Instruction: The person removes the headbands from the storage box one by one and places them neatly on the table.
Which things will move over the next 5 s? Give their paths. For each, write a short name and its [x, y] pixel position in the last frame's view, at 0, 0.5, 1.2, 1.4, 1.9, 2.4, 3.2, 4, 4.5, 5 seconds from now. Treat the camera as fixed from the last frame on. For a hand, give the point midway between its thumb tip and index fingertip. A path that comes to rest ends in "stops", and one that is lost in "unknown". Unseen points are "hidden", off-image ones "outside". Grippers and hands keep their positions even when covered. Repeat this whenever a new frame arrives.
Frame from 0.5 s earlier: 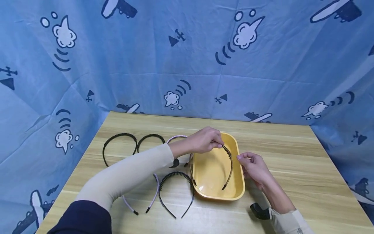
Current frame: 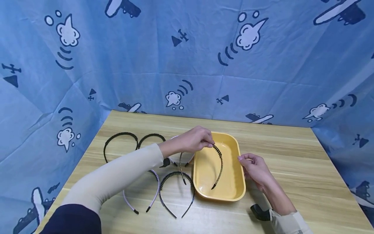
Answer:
dark brown toothed headband: [216, 149] [207, 147] [191, 147] [187, 147] [177, 149] [167, 150] [151, 152] [133, 156] [125, 159] [120, 162]
left hand: [220, 146] [211, 145] [195, 145] [191, 145] [181, 146] [171, 147] [155, 150] [137, 154] [130, 158] [126, 160]

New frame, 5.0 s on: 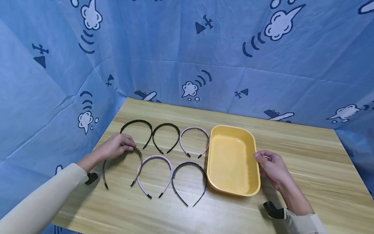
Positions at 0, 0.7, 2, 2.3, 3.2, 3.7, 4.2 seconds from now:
dark brown toothed headband: [136, 150] [131, 153] [134, 153] [134, 152] [115, 154] stops
left hand: [141, 149] [136, 152] [138, 151] [138, 151] [149, 145] [159, 141] unknown

